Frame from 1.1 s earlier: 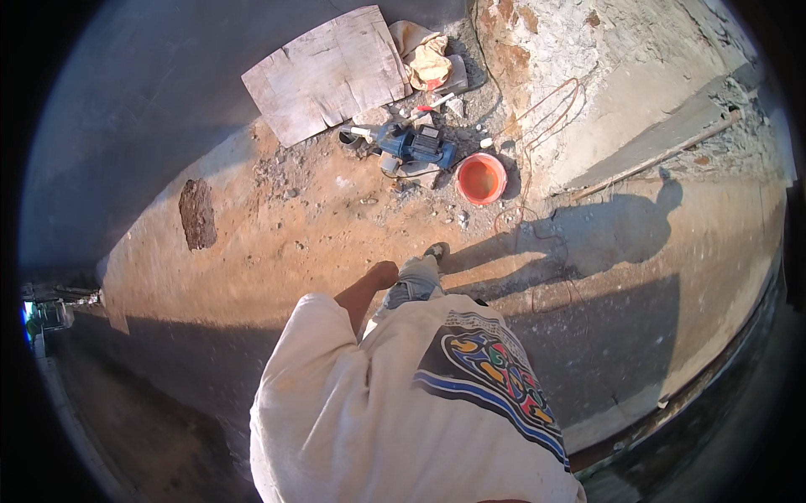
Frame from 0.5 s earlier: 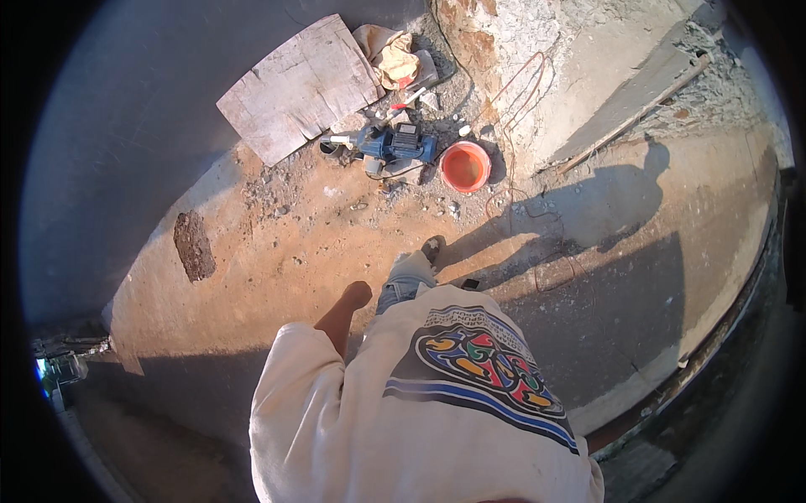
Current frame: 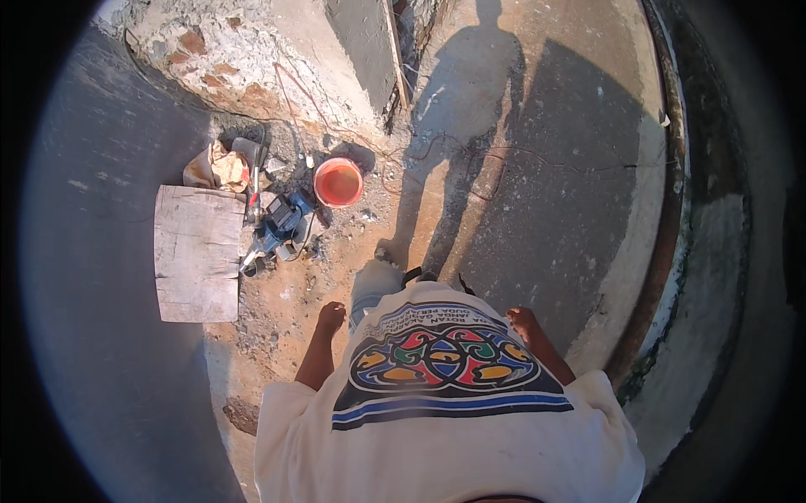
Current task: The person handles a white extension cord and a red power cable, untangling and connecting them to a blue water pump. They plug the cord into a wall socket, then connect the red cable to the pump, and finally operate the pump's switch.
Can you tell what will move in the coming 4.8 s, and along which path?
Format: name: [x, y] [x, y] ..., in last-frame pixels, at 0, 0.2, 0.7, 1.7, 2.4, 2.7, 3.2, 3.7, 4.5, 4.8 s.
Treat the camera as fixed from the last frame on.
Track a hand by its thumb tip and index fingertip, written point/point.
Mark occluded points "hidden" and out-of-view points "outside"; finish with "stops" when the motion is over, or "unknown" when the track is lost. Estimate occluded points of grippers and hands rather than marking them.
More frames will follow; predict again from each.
thin red power cable: [422, 157] [422, 157] [422, 157] [458, 182] [435, 186] [427, 169] [442, 170] [465, 147] [513, 157] [521, 160]
left hand: [343, 310]/[344, 307] [349, 298]/[350, 294] [397, 218]/[395, 216] [459, 163]/[455, 164] [352, 166]/[350, 164] [335, 151]/[335, 151] [387, 190]/[382, 188] [450, 212]/[446, 212] [498, 171]/[500, 159] [500, 175]/[502, 163]
right hand: [507, 314]/[505, 315] [514, 325]/[511, 327] [518, 287]/[516, 293] [509, 156]/[509, 155] [523, 144]/[525, 141] [522, 152]/[526, 153] [520, 156]/[521, 155] [507, 173]/[515, 162] [528, 177]/[532, 167] [539, 189]/[542, 179]

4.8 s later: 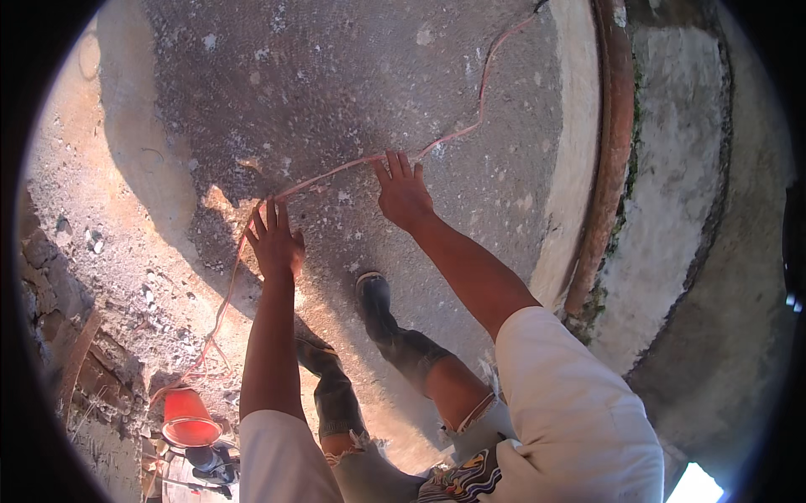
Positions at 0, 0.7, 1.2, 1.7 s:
thin red power cable: [306, 184] [400, 170] [443, 145] [455, 118]
left hand: [295, 233]/[278, 201] [628, 308]/[620, 287] [632, 272]/[626, 256] [633, 270]/[625, 258]
right hand: [386, 189]/[377, 158] [527, 110]/[518, 92] [531, 65]/[529, 65] [550, 93]/[550, 92]

